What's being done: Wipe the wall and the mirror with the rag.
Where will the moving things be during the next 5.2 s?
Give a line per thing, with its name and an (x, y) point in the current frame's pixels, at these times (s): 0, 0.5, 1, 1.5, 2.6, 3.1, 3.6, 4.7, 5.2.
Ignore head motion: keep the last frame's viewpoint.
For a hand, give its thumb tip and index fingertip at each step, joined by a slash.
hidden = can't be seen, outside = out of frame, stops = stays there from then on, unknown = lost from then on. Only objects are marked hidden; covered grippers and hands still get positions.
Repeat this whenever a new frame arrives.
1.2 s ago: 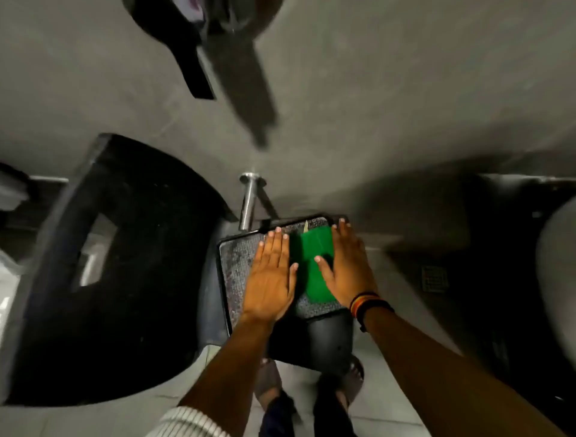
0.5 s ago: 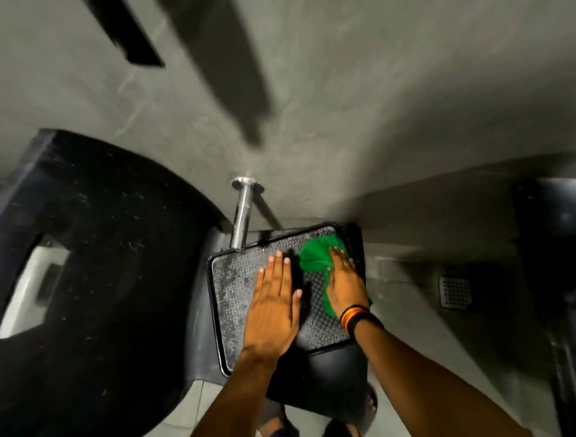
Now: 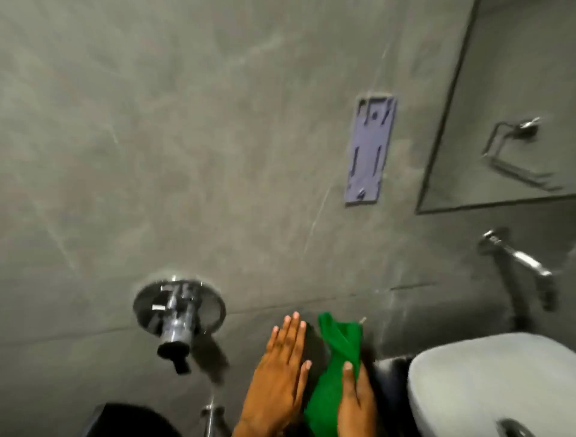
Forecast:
green rag: (335, 371) (502, 170) (422, 178) outside outside outside outside outside outside
left hand: (307, 364)/(300, 328) (341, 152)/(333, 96) outside outside outside outside outside outside outside
right hand: (345, 366)/(347, 351) (522, 175)/(542, 161) (409, 180)/(434, 155) outside outside outside outside outside outside

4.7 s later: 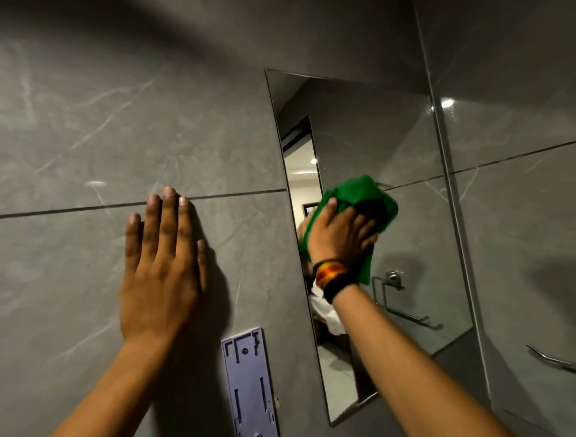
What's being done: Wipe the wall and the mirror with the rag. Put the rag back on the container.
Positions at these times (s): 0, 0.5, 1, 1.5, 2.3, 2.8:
green rag: (353, 216) (323, 119) (215, 119) (186, 120) outside outside
left hand: (198, 245)/(174, 199) (197, 244)/(174, 199) (126, 214)/(88, 151) (3, 191)/outside outside unknown
right hand: (336, 203)/(352, 210) (320, 130)/(326, 101) (227, 141)/(202, 77) (196, 151)/(171, 60) outside outside

